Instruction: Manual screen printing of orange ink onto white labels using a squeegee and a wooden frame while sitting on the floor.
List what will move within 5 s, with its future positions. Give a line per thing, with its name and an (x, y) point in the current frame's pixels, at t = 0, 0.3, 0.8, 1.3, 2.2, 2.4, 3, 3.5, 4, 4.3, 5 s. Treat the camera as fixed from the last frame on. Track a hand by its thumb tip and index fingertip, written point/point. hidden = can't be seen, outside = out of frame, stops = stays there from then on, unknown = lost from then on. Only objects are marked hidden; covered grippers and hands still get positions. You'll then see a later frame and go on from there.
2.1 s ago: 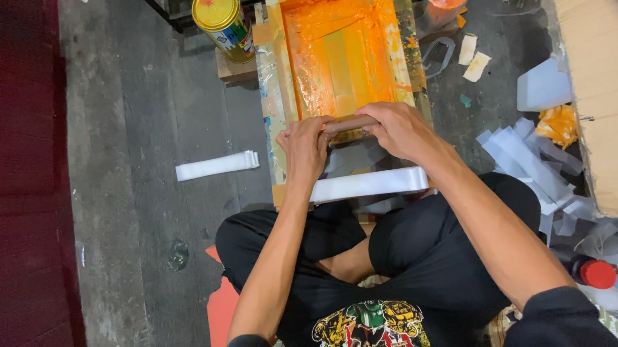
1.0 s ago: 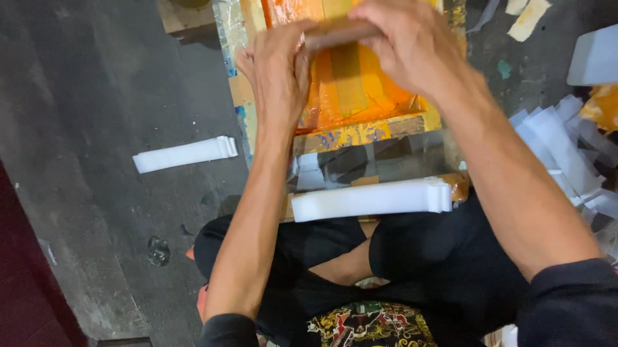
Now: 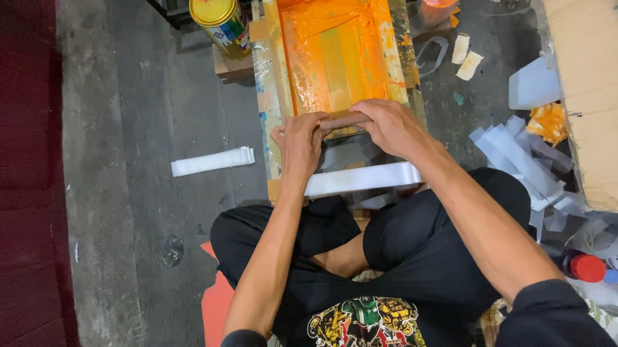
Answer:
wooden squeegee: (343, 120) (340, 102) (327, 38) (336, 85) (344, 125) (342, 121) (327, 37) (335, 83) (341, 123) (342, 121) (398, 84)
left hand: (322, 130)/(329, 114) (321, 108)/(326, 94) (305, 48)/(310, 28) (315, 93)/(323, 76) (322, 134)/(328, 120) (321, 129)/(328, 115) (305, 49)/(311, 28) (311, 91)/(320, 72) (321, 132)/(329, 119) (321, 132)/(327, 118) (318, 152)/(291, 114)
right hand: (365, 119)/(355, 117) (360, 96)/(352, 93) (353, 39)/(334, 19) (359, 82)/(342, 73) (364, 123)/(352, 118) (363, 119)/(350, 113) (349, 36)/(334, 19) (356, 79)/(340, 69) (362, 120)/(354, 118) (356, 124)/(354, 118) (393, 100)/(417, 93)

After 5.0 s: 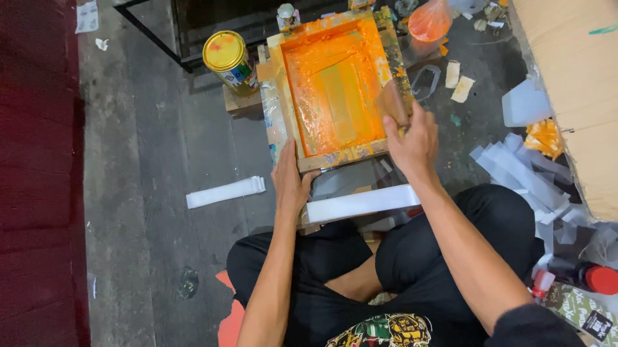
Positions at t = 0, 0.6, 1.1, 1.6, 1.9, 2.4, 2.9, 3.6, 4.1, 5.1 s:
wooden screen frame with orange ink: (335, 90) (334, 61) (334, 64) (337, 82) (332, 90) stops
translucent white label strip: hidden (344, 136) (344, 145) (386, 153) (382, 146) (247, 165) (224, 169) (241, 173) (244, 174) hidden
left hand: (320, 171)/(292, 137) (300, 126)/(245, 99) (300, 126)/(249, 97) (314, 155)/(268, 122) (317, 167)/(279, 139) (233, 141)/(252, 156) (198, 176)/(194, 172) (236, 187)/(230, 168) (233, 186)/(230, 172) (335, 200)/(314, 176)
right hand: (388, 120)/(412, 112) (359, 176)/(348, 156) (357, 170)/(354, 170) (432, 139)/(418, 147) (409, 134)/(406, 124) (253, 151)/(231, 147) (255, 157)/(246, 139) (265, 172)/(261, 164) (270, 178)/(267, 166) (354, 191)/(351, 184)

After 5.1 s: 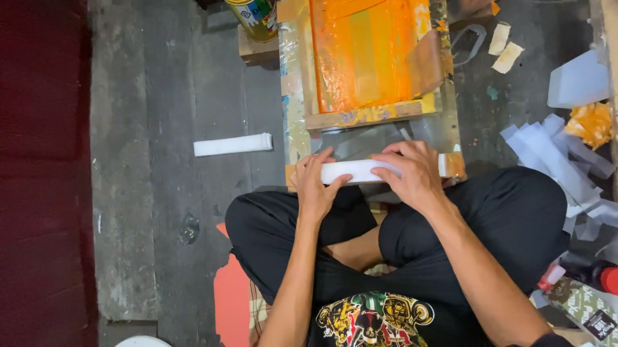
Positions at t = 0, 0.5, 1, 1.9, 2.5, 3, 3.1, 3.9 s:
translucent white label strip: (362, 171) (364, 175) (374, 175) (394, 174) (394, 171) (391, 170) (392, 170) (413, 158)
left hand: (353, 177)/(332, 149) (352, 178)/(324, 148) (343, 184)/(345, 181) (342, 178)/(343, 174) (336, 171)/(336, 170) (325, 161)/(334, 158) (325, 160)/(333, 158) (317, 138)/(299, 123)
right hand: (374, 169)/(372, 161) (377, 163)/(380, 166) (407, 174)/(405, 168) (456, 169)/(451, 163) (460, 163)/(455, 157) (458, 167)/(453, 162) (459, 167)/(453, 161) (472, 167)/(457, 156)

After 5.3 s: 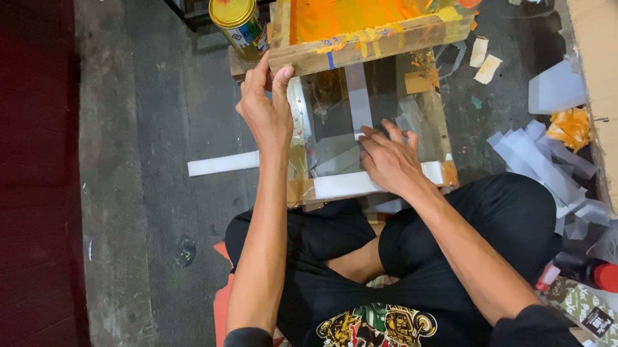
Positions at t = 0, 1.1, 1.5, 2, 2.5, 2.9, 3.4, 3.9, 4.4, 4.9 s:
wooden squeegee: (411, 76) (411, 76) (411, 76) (411, 76) (411, 76) (377, 56) (341, 50) (356, 118) (356, 124) (361, 113)
wooden screen frame with orange ink: (362, 17) (353, 56) (349, 62) stops
left hand: (291, 67)/(270, 54) (314, 140)/(298, 125) (340, 164)/(329, 144) (347, 191)/(349, 163) (324, 136)/(317, 120) (316, 80)/(304, 66) (313, 63)/(303, 41) (306, 98)/(291, 80) (307, 112)/(291, 96) (306, 91)/(291, 75)
right hand: (367, 156)/(363, 141) (388, 167)/(374, 160) (384, 192)/(376, 165) (390, 186)/(377, 162) (407, 102)/(438, 72) (376, 67)/(379, 54) (353, 58)/(341, 43) (369, 124)/(354, 114) (365, 128)/(358, 124) (369, 118)/(363, 105)

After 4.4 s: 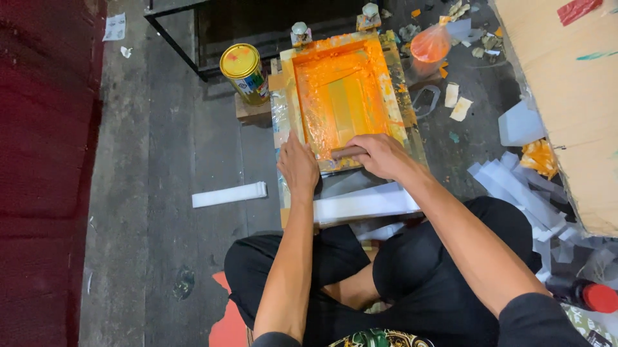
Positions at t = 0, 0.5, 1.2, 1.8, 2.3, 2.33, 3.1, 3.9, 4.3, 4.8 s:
wooden squeegee: (350, 151) (352, 138) (339, 88) (351, 144) (349, 149) (349, 149) (349, 115) (350, 139) (358, 159) (358, 156)
left hand: (307, 143)/(293, 130) (306, 125)/(294, 112) (304, 88)/(286, 72) (307, 136)/(289, 124) (306, 142)/(289, 133) (306, 142)/(290, 133) (301, 108)/(288, 99) (301, 114)/(288, 109) (308, 149)/(295, 143) (308, 153)/(295, 147)
right hand: (357, 155)/(351, 152) (360, 146)/(355, 136) (351, 100)/(340, 91) (360, 154)/(357, 152) (355, 156)/(352, 151) (355, 156)/(352, 150) (357, 130)/(349, 125) (363, 147)/(350, 141) (366, 164)/(357, 158) (366, 160)/(359, 157)

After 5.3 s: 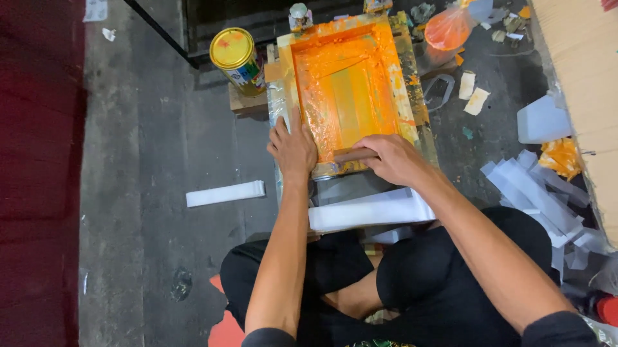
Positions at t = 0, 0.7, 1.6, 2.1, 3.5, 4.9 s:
wooden squeegee: (356, 154) (342, 83) (354, 148) (355, 150) (357, 149) (357, 126)
left hand: (303, 126)/(295, 108) (299, 76)/(279, 66) (305, 138)/(286, 132) (305, 130)/(291, 114) (307, 121)/(289, 116) (300, 91)/(287, 88)
right hand: (365, 158)/(357, 154) (355, 89)/(341, 77) (362, 157)/(349, 144) (367, 156)/(356, 152) (366, 155)/(356, 149) (365, 131)/(352, 123)

